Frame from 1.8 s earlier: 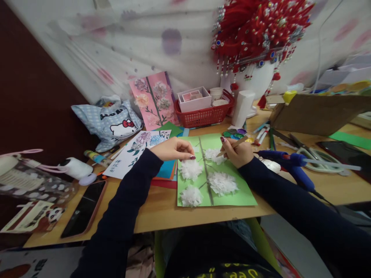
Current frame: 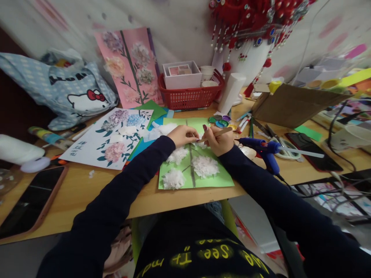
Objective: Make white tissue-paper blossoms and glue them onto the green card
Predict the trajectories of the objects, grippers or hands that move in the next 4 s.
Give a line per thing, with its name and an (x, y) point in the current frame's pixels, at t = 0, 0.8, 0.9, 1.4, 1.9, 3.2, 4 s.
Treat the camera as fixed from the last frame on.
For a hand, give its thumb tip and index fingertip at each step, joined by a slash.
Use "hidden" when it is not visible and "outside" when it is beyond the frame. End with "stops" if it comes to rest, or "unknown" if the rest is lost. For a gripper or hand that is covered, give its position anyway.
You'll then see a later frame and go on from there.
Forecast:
pointed wooden stick: (216, 134) (212, 135) (211, 135) (213, 135) hidden (227, 126) (229, 129)
left hand: (198, 141)/(197, 141) (193, 152)/(192, 140) (193, 152)/(192, 139) (193, 151)/(192, 137) (192, 151)/(192, 137) (208, 140)/(208, 137) (154, 131)/(153, 128)

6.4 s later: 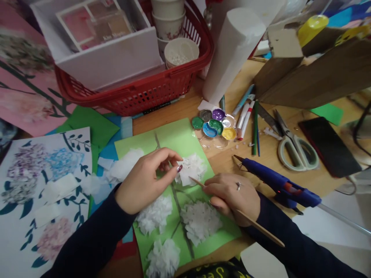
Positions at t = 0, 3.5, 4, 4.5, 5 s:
pointed wooden stick: hidden hidden (276, 221) (261, 215) (241, 209)
small white tissue piece: hidden (99, 176) (88, 185) (94, 189) (175, 209)
left hand: (176, 168)/(180, 164) (92, 174)/(98, 172) (70, 182)/(73, 173) (79, 185)/(83, 181) (163, 196)/(169, 198)

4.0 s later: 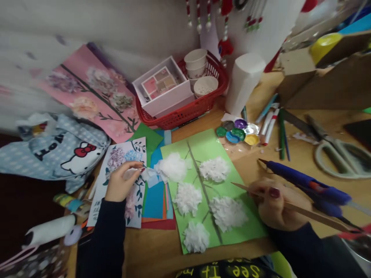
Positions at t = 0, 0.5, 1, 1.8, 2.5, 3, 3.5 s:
pointed wooden stick: (289, 206) (277, 203) (260, 200) (269, 201) (287, 211) (264, 200) (260, 193)
small white tissue piece: (147, 174) (152, 175) (204, 191) (221, 171) (225, 177) hidden hidden
left hand: (140, 170)/(140, 166) (145, 171)/(146, 170) (195, 182)/(200, 183) (211, 168)/(210, 167) (221, 176)/(221, 176) (205, 172)/(208, 166) (186, 183)/(200, 171)
right hand: (266, 188)/(249, 194) (255, 188)/(244, 187) (243, 187)/(235, 185) (252, 188)/(242, 185) (263, 192)/(250, 193) (246, 185)/(238, 184) (240, 183)/(233, 180)

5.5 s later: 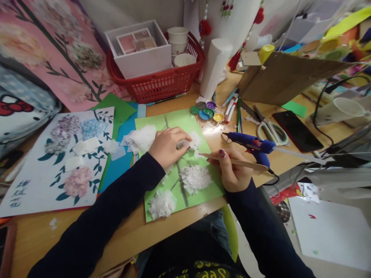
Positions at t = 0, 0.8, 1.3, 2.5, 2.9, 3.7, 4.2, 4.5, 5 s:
pointed wooden stick: (234, 161) (212, 168) (205, 166) (205, 170) (212, 164) (205, 153) (203, 131) (214, 132) (207, 136)
left hand: (186, 146)/(191, 143) (186, 145)/(188, 142) (184, 143)/(188, 141) (183, 144)/(186, 140) (182, 145)/(185, 139) stops
right hand: (221, 154)/(212, 157) (202, 164)/(192, 159) (201, 165)/(189, 154) (199, 166)/(188, 158) (203, 162)/(193, 155) (197, 151)/(191, 150) (191, 133)/(191, 140) (204, 131)/(199, 138) (197, 136)/(194, 140)

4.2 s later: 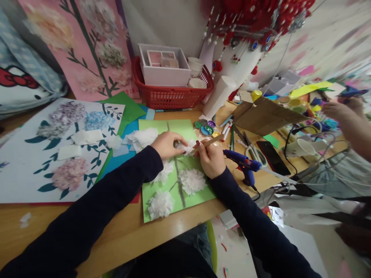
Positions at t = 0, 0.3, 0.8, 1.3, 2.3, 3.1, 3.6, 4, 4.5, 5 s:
pointed wooden stick: (208, 144) (219, 146) (210, 148) (214, 147) (216, 150) (218, 148) (210, 149) (214, 146) (210, 152) (210, 154)
left hand: (185, 152)/(187, 147) (184, 152)/(187, 146) (185, 151)/(186, 146) (168, 132)/(169, 125) (156, 138)/(153, 136) (194, 154)/(192, 154) (168, 145)/(177, 142) (164, 148)/(175, 146) unknown
right hand: (198, 143)/(195, 150) (211, 143)/(203, 149) (203, 146)/(197, 150) (207, 145)/(200, 148) (211, 147)/(202, 151) (213, 147)/(204, 149) (203, 150)/(197, 153) (204, 148)/(198, 151) (196, 154)/(193, 156) (197, 155)/(194, 157)

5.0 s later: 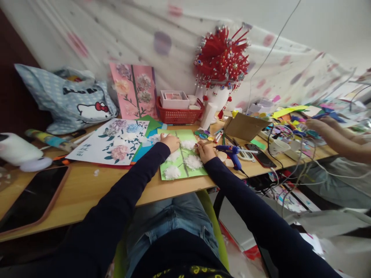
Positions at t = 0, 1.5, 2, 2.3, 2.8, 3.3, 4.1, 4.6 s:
pointed wooden stick: (205, 144) (205, 142) (204, 142) (215, 143) (219, 148) (221, 149) (211, 139) (206, 138)
right hand: (197, 145)/(195, 149) (198, 144)/(195, 147) (194, 144)/(194, 148) (213, 141)/(207, 145) (210, 147)/(206, 144) (211, 151)/(206, 146) (203, 144)/(198, 138) (203, 143)/(198, 137)

